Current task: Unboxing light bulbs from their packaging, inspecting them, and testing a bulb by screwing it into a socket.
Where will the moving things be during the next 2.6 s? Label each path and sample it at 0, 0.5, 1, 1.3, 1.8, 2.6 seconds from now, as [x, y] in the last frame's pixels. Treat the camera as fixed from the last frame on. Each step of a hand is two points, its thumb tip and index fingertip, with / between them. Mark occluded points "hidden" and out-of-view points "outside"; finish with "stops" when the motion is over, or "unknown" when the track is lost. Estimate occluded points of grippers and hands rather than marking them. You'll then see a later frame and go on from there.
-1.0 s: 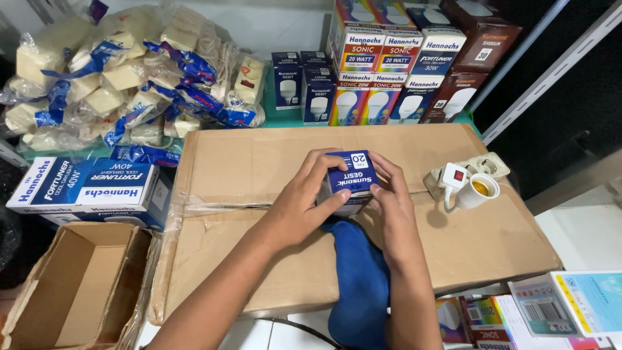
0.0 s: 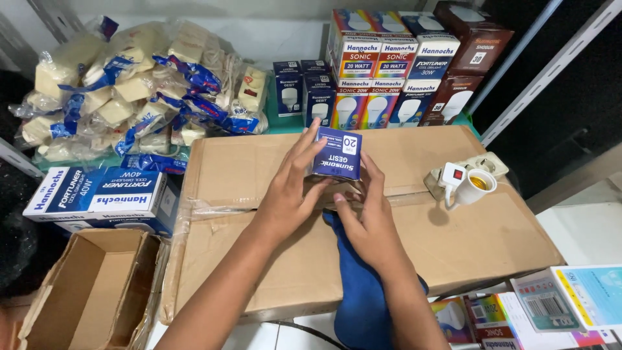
dark blue Sunsonic Gesit bulb box: [336, 165] [278, 89] [281, 94] [284, 95] stops
left hand: [330, 178]/[328, 138] [277, 104]/[267, 65] [285, 109]/[275, 80] [284, 108]/[276, 83] [280, 108]/[274, 95] [283, 111]/[284, 110]
right hand: [339, 198]/[365, 151] [295, 116]/[297, 71] [293, 116]/[285, 90] [296, 118]/[286, 89] [297, 119]/[290, 90] [298, 122]/[294, 118]

